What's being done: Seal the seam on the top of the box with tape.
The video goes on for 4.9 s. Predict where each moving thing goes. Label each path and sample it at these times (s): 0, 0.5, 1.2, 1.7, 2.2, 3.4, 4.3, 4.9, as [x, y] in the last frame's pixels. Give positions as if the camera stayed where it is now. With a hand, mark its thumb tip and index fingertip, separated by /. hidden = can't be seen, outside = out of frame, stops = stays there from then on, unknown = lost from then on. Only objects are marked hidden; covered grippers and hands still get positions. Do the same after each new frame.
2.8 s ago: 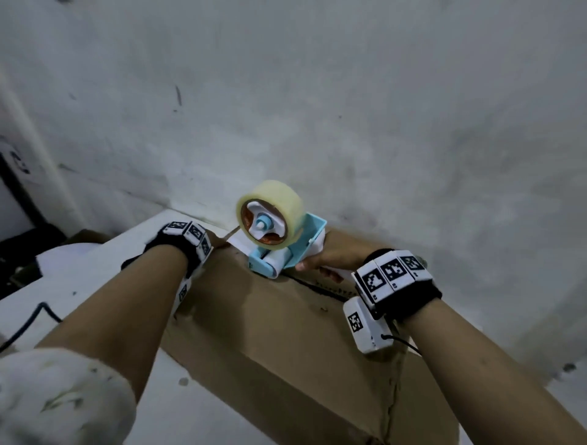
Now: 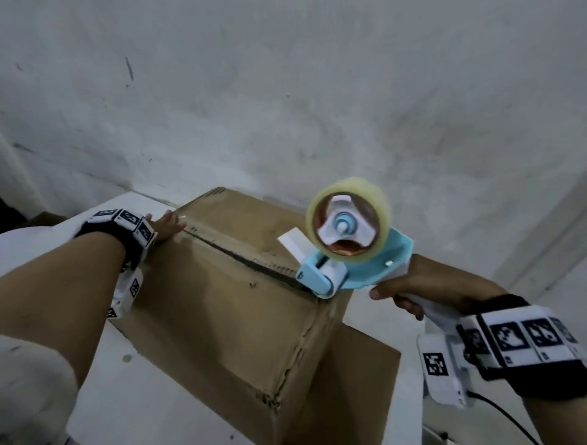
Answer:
blue and white tape dispenser with clear tape roll: [353, 250] [372, 264] [369, 264] [383, 268] [444, 304] [427, 353] [364, 243] [396, 230]
right hand: [366, 295]/[368, 290] [393, 308]/[394, 304] [397, 310]/[400, 311] [408, 315]/[420, 319] [471, 353]/[492, 358] [423, 391]/[438, 416] [349, 278]/[355, 265] [373, 265]/[378, 252]

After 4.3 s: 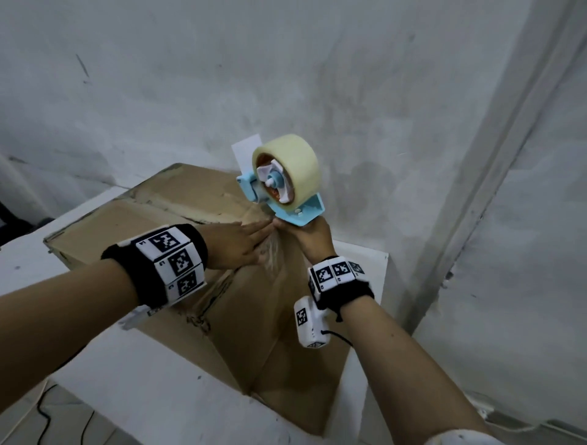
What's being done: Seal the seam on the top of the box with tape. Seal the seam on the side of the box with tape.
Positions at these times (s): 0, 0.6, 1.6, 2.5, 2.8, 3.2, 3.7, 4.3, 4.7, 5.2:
blue and white tape dispenser with clear tape roll: [286, 190] [308, 173] [282, 163] [192, 139] [194, 145] [215, 167] [189, 206] [212, 182] [216, 169] [215, 166]
left hand: [268, 255]/[274, 221] [269, 253]/[278, 250] [221, 226]/[206, 218] unknown
right hand: [273, 223]/[284, 212] [289, 207]/[296, 195] [270, 205]/[278, 193] [196, 182]/[202, 168] [192, 184]/[194, 187] [204, 204]/[203, 210] [175, 249]/[174, 257] [199, 225]/[196, 228] [203, 205]/[202, 206] [201, 202]/[202, 209]

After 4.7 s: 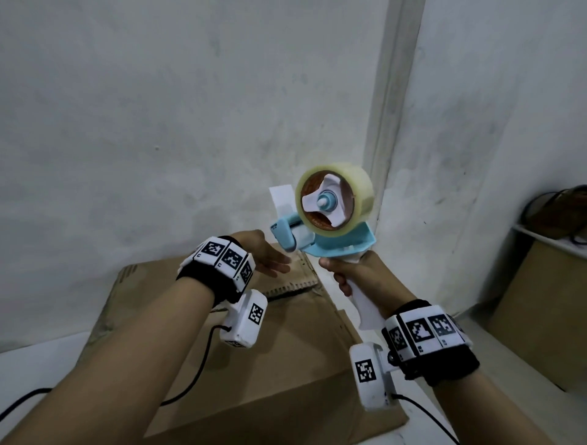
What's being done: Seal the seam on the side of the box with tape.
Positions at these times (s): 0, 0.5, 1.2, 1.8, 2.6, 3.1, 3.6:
blue and white tape dispenser with clear tape roll: [332, 225] [318, 225] [356, 240] [339, 233] [351, 254] [357, 257] [357, 254]
left hand: [277, 251]/[279, 257] [277, 248]/[275, 231] [298, 226]/[291, 212] [287, 236]/[275, 219] [292, 235]/[289, 220] [306, 226]/[302, 226] [305, 248]/[301, 248]
right hand: [322, 260]/[327, 259] [309, 261]/[318, 265] [339, 271]/[347, 284] [331, 271]/[335, 282] [345, 301]/[351, 311] [347, 300]/[352, 313] [348, 298]/[356, 311]

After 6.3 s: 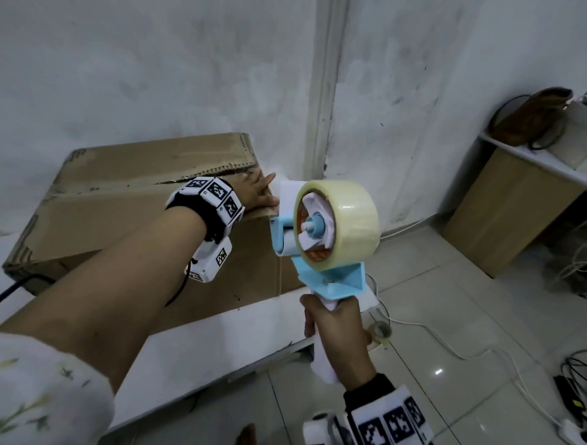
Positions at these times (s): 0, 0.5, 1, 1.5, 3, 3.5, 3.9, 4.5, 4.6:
blue and white tape dispenser with clear tape roll: [327, 252] [316, 255] [317, 292] [335, 195] [286, 128] [278, 119] [267, 107] [270, 107] [271, 110]
left hand: [271, 198]/[270, 174] [273, 199]/[280, 186] [275, 196]/[278, 180] [287, 207]/[273, 173] [254, 165]/[237, 162] [253, 148]/[230, 143] [248, 146]/[227, 136] [236, 131]/[225, 132] [237, 127]/[228, 135]
right hand: [302, 298]/[314, 319] [283, 292]/[289, 301] [290, 328]/[292, 326] [318, 240]/[317, 243] [294, 164]/[298, 162] [282, 153]/[289, 153] [269, 142]/[275, 141] [273, 135]/[277, 132] [274, 138]/[278, 133]

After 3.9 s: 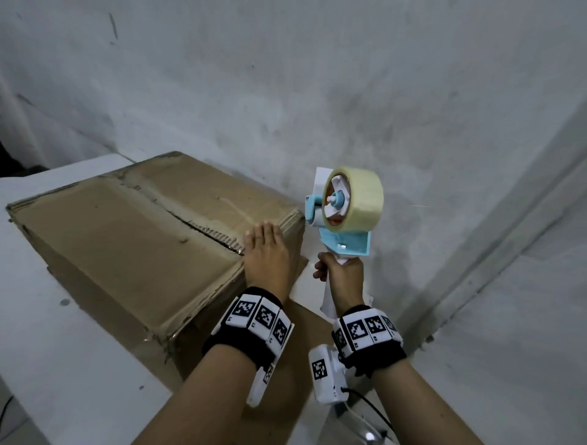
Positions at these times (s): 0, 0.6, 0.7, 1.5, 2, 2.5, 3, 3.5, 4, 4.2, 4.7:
blue and white tape dispenser with clear tape roll: [347, 218] [365, 220] [364, 224] [371, 238] [376, 236] [347, 250] [303, 294] [285, 303] [272, 285] [264, 283] [252, 281]
left hand: [277, 244]/[272, 218] [305, 218]/[300, 211] [307, 215]/[302, 216] [305, 217]/[297, 214] [288, 228]/[284, 203] [228, 293]/[209, 271] [162, 361]/[152, 327] [143, 350]/[139, 354] [132, 342]/[133, 340] [136, 335]/[94, 325] [175, 353]/[143, 323]
right hand: [321, 258]/[319, 264] [343, 253]/[345, 254] [342, 256]/[344, 256] [347, 270]/[350, 267] [349, 268]/[353, 270] [323, 292]/[324, 295] [278, 342]/[276, 345] [258, 352]/[258, 352] [249, 337]/[251, 327] [243, 331]/[246, 322] [229, 327]/[233, 317]

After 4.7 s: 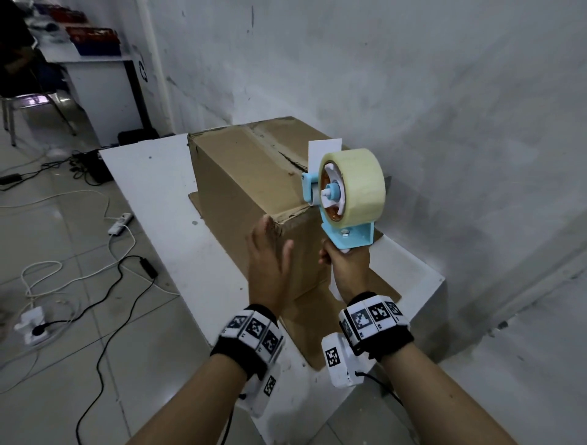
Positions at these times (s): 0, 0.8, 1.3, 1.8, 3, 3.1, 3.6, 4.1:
blue and white tape dispenser with clear tape roll: [346, 208] [348, 206] [279, 204] [203, 179] [182, 119] [182, 118] [199, 113] [187, 104]
left hand: [289, 240]/[268, 219] [301, 291]/[280, 246] [185, 193]/[201, 186] [133, 149]/[176, 170] [184, 126]/[175, 124] [185, 126]/[176, 125] [198, 113]/[196, 113] [206, 114]/[198, 109]
right hand: [322, 240]/[327, 233] [321, 238]/[324, 234] [251, 246]/[257, 250] [186, 218]/[185, 217] [166, 143]/[152, 137] [166, 142]/[151, 137] [184, 134]/[172, 130] [178, 122]/[166, 120]

